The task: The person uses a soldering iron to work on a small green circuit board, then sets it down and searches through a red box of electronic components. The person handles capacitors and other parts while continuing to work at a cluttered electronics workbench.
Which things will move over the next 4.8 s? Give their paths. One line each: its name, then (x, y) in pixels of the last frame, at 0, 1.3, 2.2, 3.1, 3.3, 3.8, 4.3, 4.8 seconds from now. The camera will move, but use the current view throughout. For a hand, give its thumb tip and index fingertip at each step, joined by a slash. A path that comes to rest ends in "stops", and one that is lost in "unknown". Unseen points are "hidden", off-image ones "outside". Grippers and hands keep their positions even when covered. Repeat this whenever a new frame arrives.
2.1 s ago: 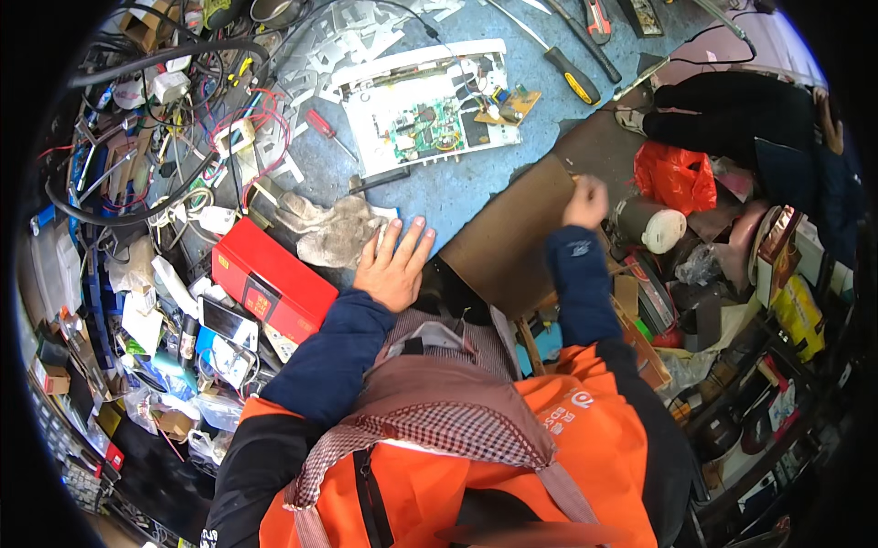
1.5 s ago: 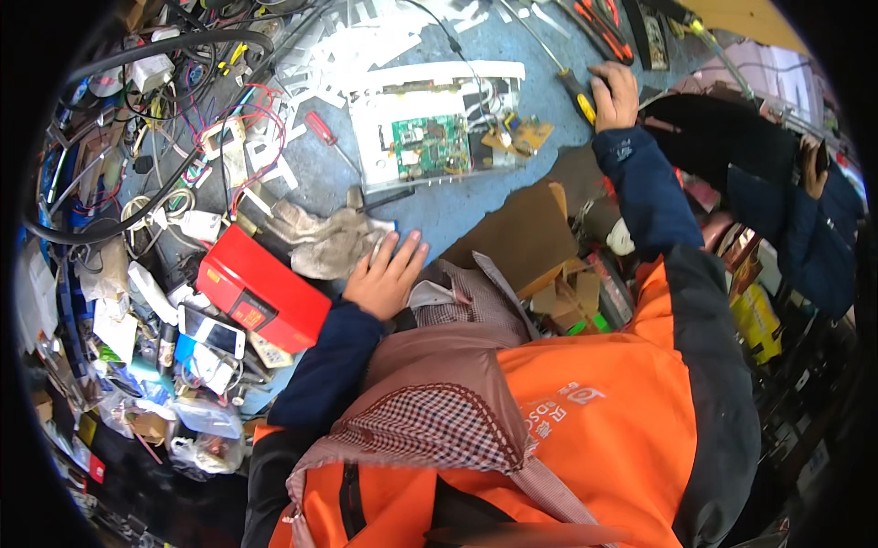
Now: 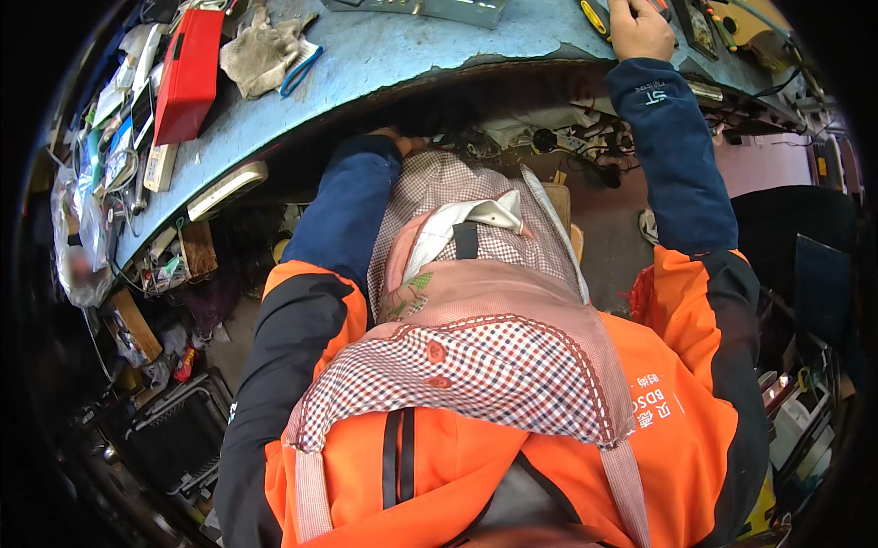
left hand: (419, 140)/(401, 136) (456, 116)/(454, 106) (285, 272)/(307, 259) (481, 84)/(493, 86) outside outside outside outside
right hand: outside/(618, 5) outside outside/(600, 0) (597, 11)/(603, 9) (546, 4)/outside outside outside outside

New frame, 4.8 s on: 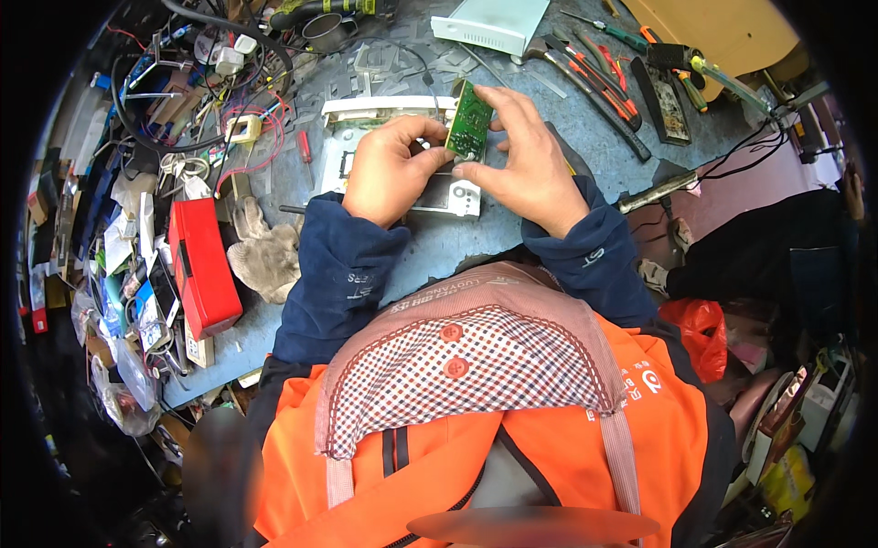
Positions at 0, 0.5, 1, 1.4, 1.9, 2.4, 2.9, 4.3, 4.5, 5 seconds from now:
soldering iron with clear and yellow handle: (727, 82) (727, 82) (727, 82) (760, 129) (741, 170) (748, 174) (577, 125) (566, 118) stops
left hand: (446, 156)/(445, 140) (459, 144)/(461, 134) (434, 138)/(435, 118) (427, 144)/(430, 120) (424, 147)/(427, 119) (433, 141)/(440, 114) (434, 136)/(441, 114) stops
right hand: (466, 169)/(483, 90) (476, 163)/(500, 87) (590, 96)/(622, 75) (762, 121)/(756, 111) (733, 153)/(729, 154) (745, 162)/(740, 162) (578, 127)/(582, 119) (561, 119)/(564, 110) (561, 117)/(562, 110) (568, 120)/(569, 113)

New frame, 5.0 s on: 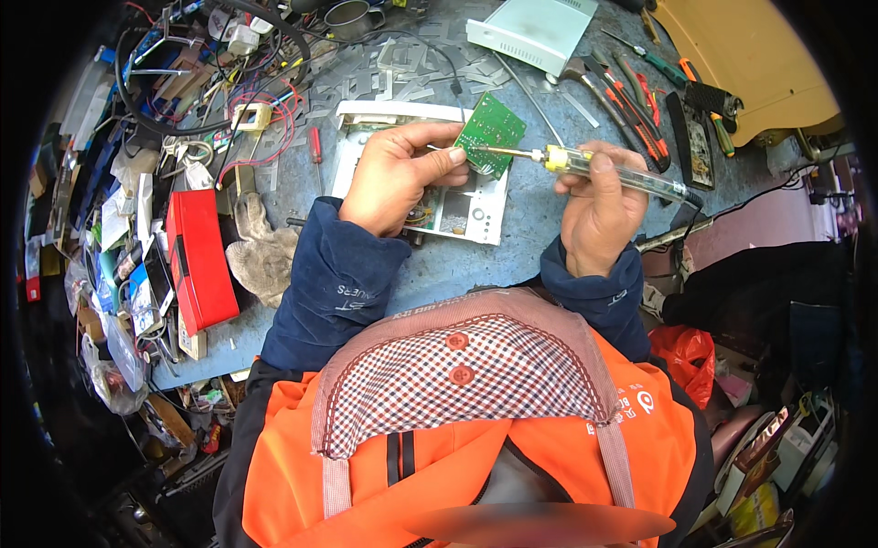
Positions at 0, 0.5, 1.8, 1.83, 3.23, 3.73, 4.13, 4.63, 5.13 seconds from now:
small green circuit board: (490, 136) (491, 135) (490, 135) (490, 135) (484, 190) stops
soldering iron with clear and yellow handle: (606, 170) (605, 171) (599, 173) (599, 173) (624, 198) (622, 197) (620, 194) (642, 179) (600, 236)
left hand: (461, 153)/(469, 133) (461, 157)/(470, 132) (456, 153)/(467, 133) (456, 154)/(468, 134) (370, 102)/(365, 75) (361, 93)/(358, 72) (278, 118)/(274, 117) (239, 108)/(242, 106) (301, 148)/(298, 133)
right hand: (601, 158)/(603, 149) (597, 159)/(601, 149) (585, 159)/(598, 158) (586, 158)/(598, 158) (630, 173)/(625, 169) (634, 174)/(627, 171) (642, 174)/(631, 167) (659, 173)/(658, 152) (572, 198)/(590, 175)

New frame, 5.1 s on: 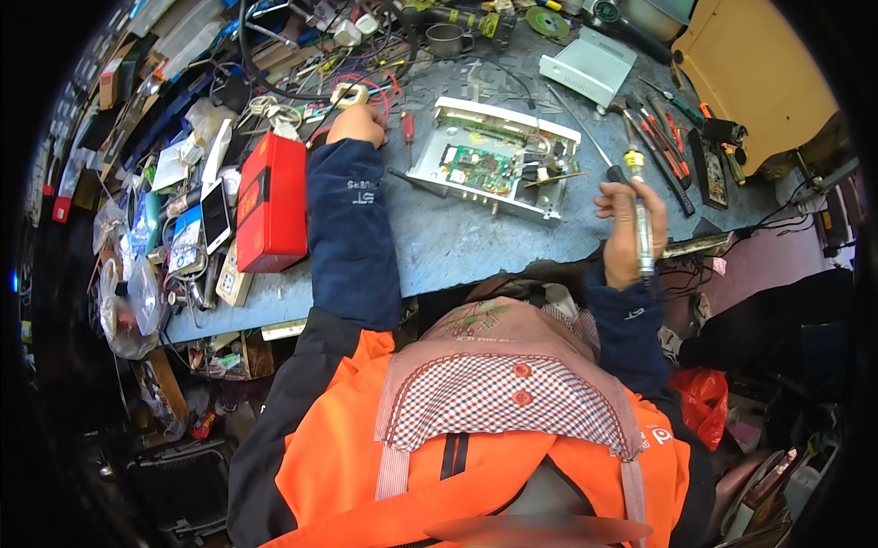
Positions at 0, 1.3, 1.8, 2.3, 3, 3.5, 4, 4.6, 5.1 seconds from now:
small green circuit board: (553, 177) (560, 145) (558, 138) (566, 142) (555, 161) (558, 169) stops
soldering iron with clear and yellow handle: (641, 208) (623, 135) (607, 133) (593, 147) (606, 165) (629, 189) (622, 236) (651, 228) (796, 175)
red box: (272, 203) (272, 203) (272, 203) (272, 203) (272, 203) (264, 199) (163, 244) (254, 180) (264, 189)
left hand: (371, 142)/(370, 129) (515, 176)/(527, 134) (524, 164)/(532, 135) (536, 164)/(547, 134) (336, 173)/(291, 152) (278, 223)/(229, 238) (167, 289)/(144, 302) (252, 206)/(214, 213) (258, 226)/(230, 225)
right hand: (613, 193)/(627, 176) (564, 133)/(591, 103) (555, 144)/(582, 110) (554, 164)/(588, 119) (575, 147)/(597, 119) (597, 155)/(621, 128) (594, 219)/(619, 197) (602, 214)/(619, 194) (787, 149)/(781, 149)

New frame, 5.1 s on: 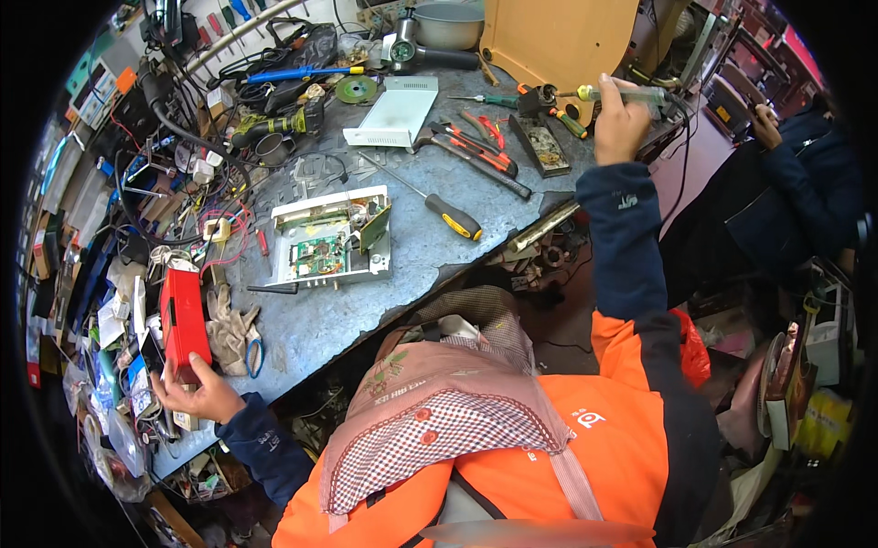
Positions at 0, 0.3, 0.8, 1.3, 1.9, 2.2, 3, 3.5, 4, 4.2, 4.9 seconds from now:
soldering iron with clear and yellow handle: (617, 95) (582, 84) (574, 93) stops
pale grey metal device cover: (394, 112) (394, 112) (394, 112) (394, 112) (394, 125) stops
black power tool with round green badge: (418, 55) (418, 55) (418, 55) (430, 48) (386, 68) (375, 73) stops
grey metal pot: (449, 25) (449, 25) (449, 25) (449, 25) (449, 25) (442, 22) (436, 31) (477, 41) (477, 42) (482, 40) (503, 41)
left hand: (188, 350)/(168, 355) (266, 315)/(261, 310) (302, 294)/(299, 287) (294, 311)/(283, 301) (295, 309)/(286, 299) (292, 308)/(283, 299) (288, 306)/(285, 300) (285, 308)/(286, 304) (285, 311)/(285, 305) (286, 309)/(288, 302) (293, 304)/(290, 298)
right hand: (603, 77)/(602, 81) (561, 76)/(563, 79) (455, 87)/(455, 82) (454, 67)/(461, 45) (422, 81)/(418, 62) (422, 46)/(430, 20) (438, 57)/(438, 57) (464, 59)/(461, 51) (460, 62)/(463, 61) (466, 64)/(470, 64) (484, 73)/(490, 73)

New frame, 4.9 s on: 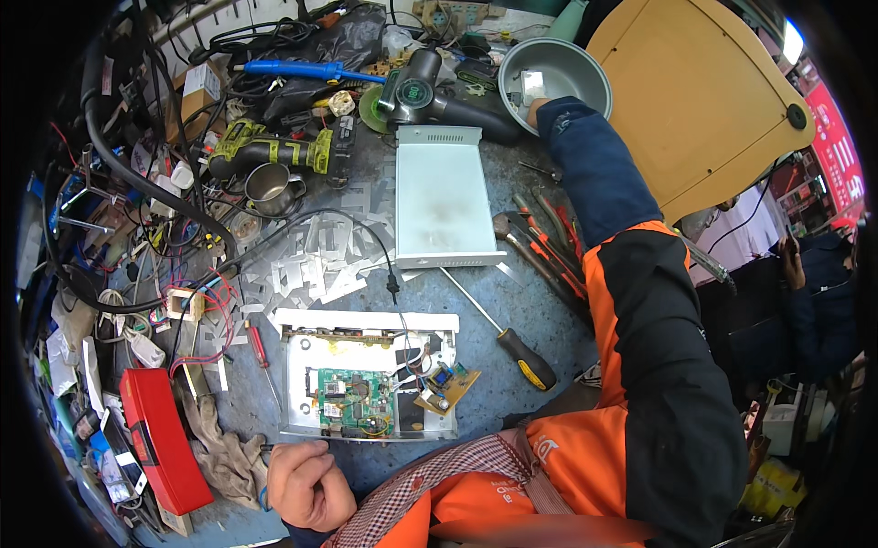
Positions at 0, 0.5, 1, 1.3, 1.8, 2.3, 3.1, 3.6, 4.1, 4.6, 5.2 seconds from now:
small green circuit board: (449, 389) (449, 389) (449, 389) (449, 389) (449, 389) (449, 389) (449, 389) (412, 336) (411, 336) (412, 335) (397, 332)
soldering iron with clear and yellow handle: (697, 255) (697, 255) (697, 255) (697, 255) (697, 255) (697, 255) (697, 255) (697, 255) (697, 255) (697, 255) (701, 297)
grey metal pot: (554, 85) (545, 85) (533, 79) (532, 77) (522, 80) (508, 106) hidden hidden hidden hidden hidden
thin tan stick: hidden hidden hidden hidden (509, 107) (470, 157) (401, 486) hidden hidden hidden hidden
left hand: (321, 460)/(324, 461) (324, 460)/(325, 463) (323, 461)/(327, 464) (334, 466)/(333, 467) (337, 468)/(337, 468) (326, 455)/(324, 451) (388, 488)/(393, 476) (412, 338)/(408, 325) (394, 343)/(394, 328) (399, 344)/(399, 327) (379, 348)/(376, 338)
right hand: (523, 116)/(526, 115) (525, 131)/(522, 127) (513, 89)/(510, 83) (509, 98)/(507, 95) (516, 110)/(507, 105) (493, 185)/(471, 170) (465, 439)/(463, 432) (394, 288)/(399, 267) (442, 270)/(439, 256) (666, 222)/(658, 219) (690, 260)/(689, 257)

